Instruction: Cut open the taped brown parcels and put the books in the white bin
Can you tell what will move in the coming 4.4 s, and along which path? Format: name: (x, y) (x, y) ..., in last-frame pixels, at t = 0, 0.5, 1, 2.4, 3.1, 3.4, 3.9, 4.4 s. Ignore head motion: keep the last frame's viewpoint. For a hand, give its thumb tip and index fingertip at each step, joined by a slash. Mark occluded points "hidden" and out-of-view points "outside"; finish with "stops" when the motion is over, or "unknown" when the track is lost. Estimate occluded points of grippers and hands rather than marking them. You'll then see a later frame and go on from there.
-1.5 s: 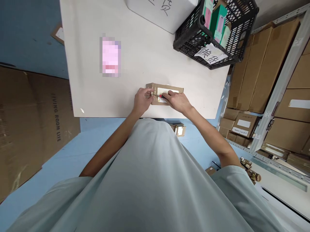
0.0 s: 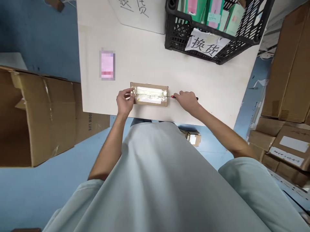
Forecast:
small taped brown parcel: (149, 94) (150, 100) (154, 99) (171, 99) stops
red and black utility knife: (174, 97) (175, 107) (180, 106) (188, 100) (167, 111) (165, 110) (163, 108) (163, 108)
left hand: (133, 95)/(133, 89) (136, 97)/(135, 93) (161, 108)/(158, 92) (168, 116)/(157, 87) (161, 96)/(158, 94) stops
right hand: (178, 98)/(176, 98) (176, 108)/(173, 106) (179, 106)/(176, 104) (187, 100)/(185, 95) (167, 114)/(167, 106) (166, 112)/(166, 105) (164, 112)/(165, 107) (164, 112)/(165, 108)

